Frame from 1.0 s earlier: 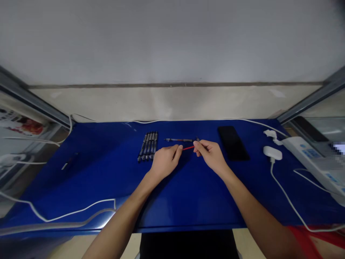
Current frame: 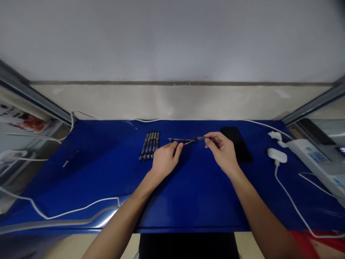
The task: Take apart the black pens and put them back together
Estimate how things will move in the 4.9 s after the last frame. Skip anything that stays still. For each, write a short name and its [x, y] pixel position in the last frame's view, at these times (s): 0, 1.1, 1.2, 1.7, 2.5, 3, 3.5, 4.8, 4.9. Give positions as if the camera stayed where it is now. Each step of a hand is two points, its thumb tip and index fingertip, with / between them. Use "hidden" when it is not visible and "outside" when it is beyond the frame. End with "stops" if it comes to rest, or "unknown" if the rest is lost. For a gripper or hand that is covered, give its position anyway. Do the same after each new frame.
black pen: [175, 150] [186, 153] [190, 153] [188, 151] [188, 151] [190, 151] [177, 144] [204, 153] [204, 153]
left hand: [182, 145]/[178, 153] [191, 156]/[187, 152] [190, 155]/[187, 155] [189, 153]/[184, 155] [189, 153]/[184, 155] [189, 154]/[185, 155] [178, 140]/[182, 140] [193, 149]/[202, 163] [191, 146]/[201, 162]
right hand: [206, 139]/[205, 137] [193, 147]/[195, 156] [193, 147]/[196, 159] [192, 149]/[194, 154] [191, 149]/[194, 155] [192, 147]/[194, 157] [186, 153]/[178, 153] [219, 134]/[217, 148] [220, 134]/[218, 148]

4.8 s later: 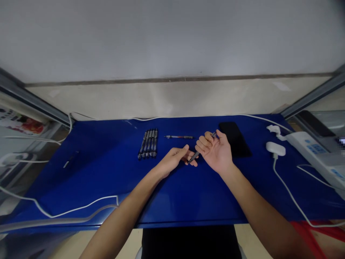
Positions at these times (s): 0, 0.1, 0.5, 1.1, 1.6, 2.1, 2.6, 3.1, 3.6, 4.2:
left hand: [190, 145]/[200, 158] [188, 143]/[199, 158] [185, 140]/[198, 159] stops

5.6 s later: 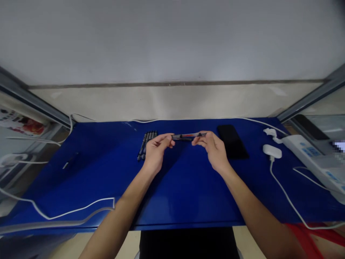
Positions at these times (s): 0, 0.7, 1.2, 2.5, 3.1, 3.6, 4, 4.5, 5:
black pen: [186, 136] [166, 140] [160, 138] [158, 141] stops
black pen: [181, 140] [181, 140] [181, 140] [182, 140] [182, 149] stops
left hand: [172, 137]/[174, 135] [168, 135]/[167, 136] [159, 137]/[157, 137] [167, 138]/[164, 133] [180, 149]/[181, 147] [180, 147]/[177, 153] [179, 146]/[177, 151] [182, 148]/[179, 149] [181, 147]/[177, 151]
right hand: [208, 133]/[198, 137] [178, 162]/[183, 170] [181, 156]/[185, 166] [192, 144]/[187, 145] [186, 151]/[182, 150] [186, 150]/[185, 150] [187, 147]/[185, 150] [188, 147]/[187, 146] [190, 147]/[187, 150]

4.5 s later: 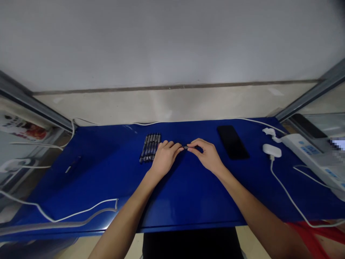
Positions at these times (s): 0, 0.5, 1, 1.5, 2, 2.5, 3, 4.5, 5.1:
black pen: [183, 147] [183, 148] [185, 149] [185, 149] [184, 149] [174, 148] [168, 144] [168, 148] hidden
black pen grip section: hidden hidden hidden [192, 148] [193, 149] [199, 144] [209, 138] hidden hidden
left hand: [183, 149]/[180, 150] [182, 148]/[178, 152] [185, 152]/[182, 151] [184, 150]/[181, 152] [184, 150]/[181, 152] [179, 146]/[176, 149] [173, 142]/[170, 147] [176, 141]/[172, 151] [176, 141]/[170, 151]
right hand: [189, 148]/[188, 147] [190, 148]/[188, 151] [189, 148]/[187, 146] [188, 150]/[186, 143] [189, 148]/[185, 142] [194, 142]/[192, 138] [206, 138]/[203, 136] [197, 139]/[198, 150] [196, 140]/[195, 144]

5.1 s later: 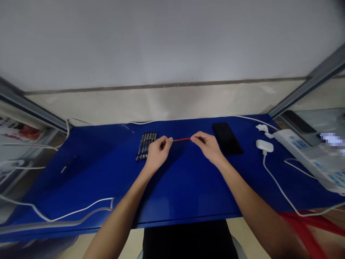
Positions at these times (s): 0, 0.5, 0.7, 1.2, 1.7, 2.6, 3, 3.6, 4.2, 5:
left hand: [172, 138]/[166, 149] [170, 137]/[165, 148] [171, 138]/[166, 148] [171, 138]/[166, 148] [167, 136]/[164, 147] [164, 134]/[163, 145] stops
right hand: [191, 137]/[191, 141] [190, 139]/[189, 141] [191, 137]/[189, 142] [192, 138]/[189, 142] [193, 135]/[188, 142] [193, 139]/[190, 135] [197, 131]/[192, 135] [194, 135]/[190, 131] [194, 136]/[192, 136] [195, 135]/[193, 134]

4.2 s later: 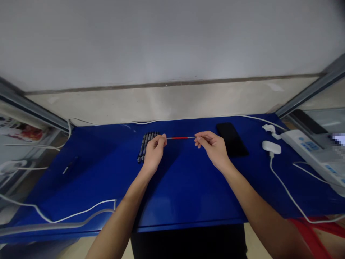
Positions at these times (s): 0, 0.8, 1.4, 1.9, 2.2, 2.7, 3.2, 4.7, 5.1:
red ink refill: [180, 138] [181, 137] [181, 138] [182, 140] [182, 140] [183, 140] [184, 147] hidden hidden
black pen grip section: hidden hidden hidden hidden hidden hidden [204, 137] [194, 146] [194, 147]
left hand: [165, 134]/[164, 146] [166, 135]/[166, 146] [168, 136]/[167, 148] [170, 136]/[169, 149] [170, 137]/[169, 149] [170, 137]/[169, 149] [180, 145]/[176, 154] [185, 150]/[182, 149] [185, 151]/[184, 148]
right hand: [197, 137]/[196, 137] [199, 136]/[197, 135] [197, 136]/[195, 135] [194, 138]/[192, 141] [193, 139]/[193, 143] [193, 139]/[193, 146] [187, 146]/[186, 148] [187, 144]/[188, 151] [187, 146]/[191, 153]

